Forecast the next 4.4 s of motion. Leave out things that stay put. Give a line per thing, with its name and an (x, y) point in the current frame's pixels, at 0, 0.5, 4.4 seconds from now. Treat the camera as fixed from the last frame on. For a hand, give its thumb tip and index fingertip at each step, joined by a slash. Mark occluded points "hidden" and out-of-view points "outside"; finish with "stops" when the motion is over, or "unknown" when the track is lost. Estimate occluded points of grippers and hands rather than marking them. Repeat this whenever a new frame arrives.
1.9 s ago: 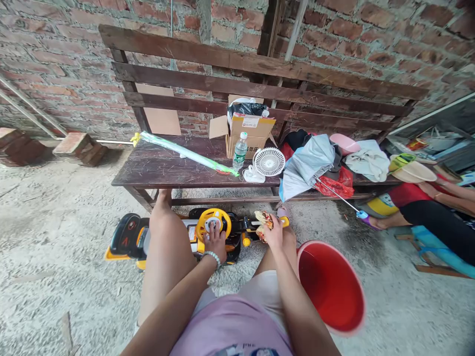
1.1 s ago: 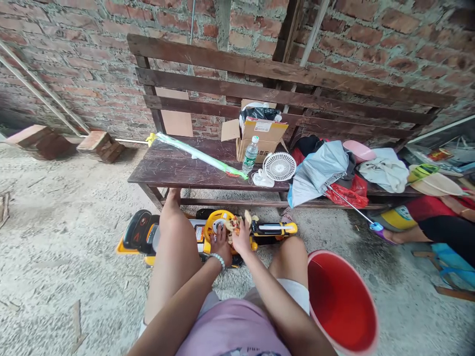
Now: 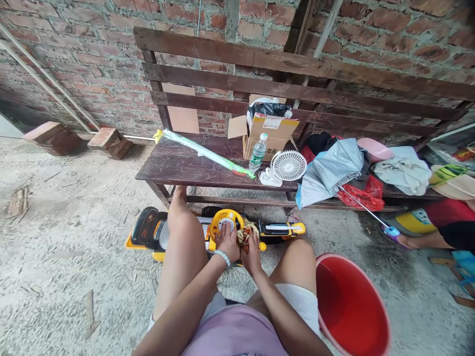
left hand: (235, 245)/(234, 229) (237, 246)/(236, 231) (230, 235)/(229, 220)
right hand: (242, 243)/(245, 229) (236, 245)/(239, 230) (221, 253)/(220, 244)

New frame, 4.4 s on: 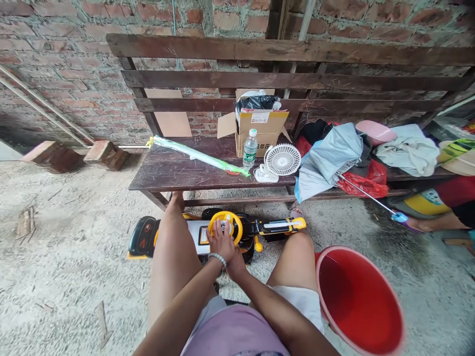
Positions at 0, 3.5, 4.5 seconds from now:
right hand: (222, 255)/(220, 246) (256, 237)/(257, 239) (256, 239)/(257, 239)

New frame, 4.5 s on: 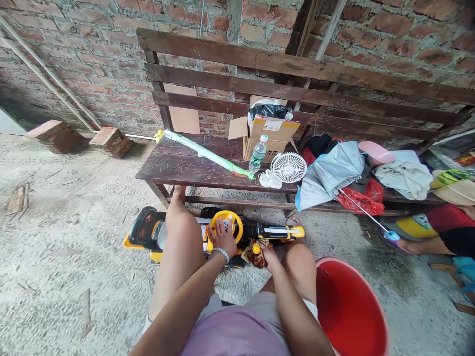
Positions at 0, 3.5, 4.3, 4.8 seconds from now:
yellow and red patterned cloth: (254, 256) hidden (274, 220) (291, 221)
left hand: (230, 238)/(229, 220) (221, 228)/(222, 221) stops

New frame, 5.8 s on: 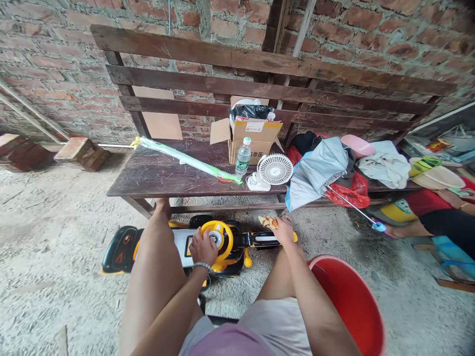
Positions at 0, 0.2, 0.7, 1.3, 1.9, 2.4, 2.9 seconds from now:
yellow and red patterned cloth: (268, 223) (262, 223) (263, 233) (268, 233) (265, 233) (288, 230) (290, 226)
left hand: (210, 238)/(208, 231) (215, 241)/(213, 229) (221, 242)/(220, 229) stops
right hand: (275, 227)/(275, 221) (270, 228)/(268, 220) (276, 241)/(269, 232) (275, 244)/(271, 236) (279, 242)/(272, 231) (291, 234)/(291, 228) (296, 228)/(295, 225)

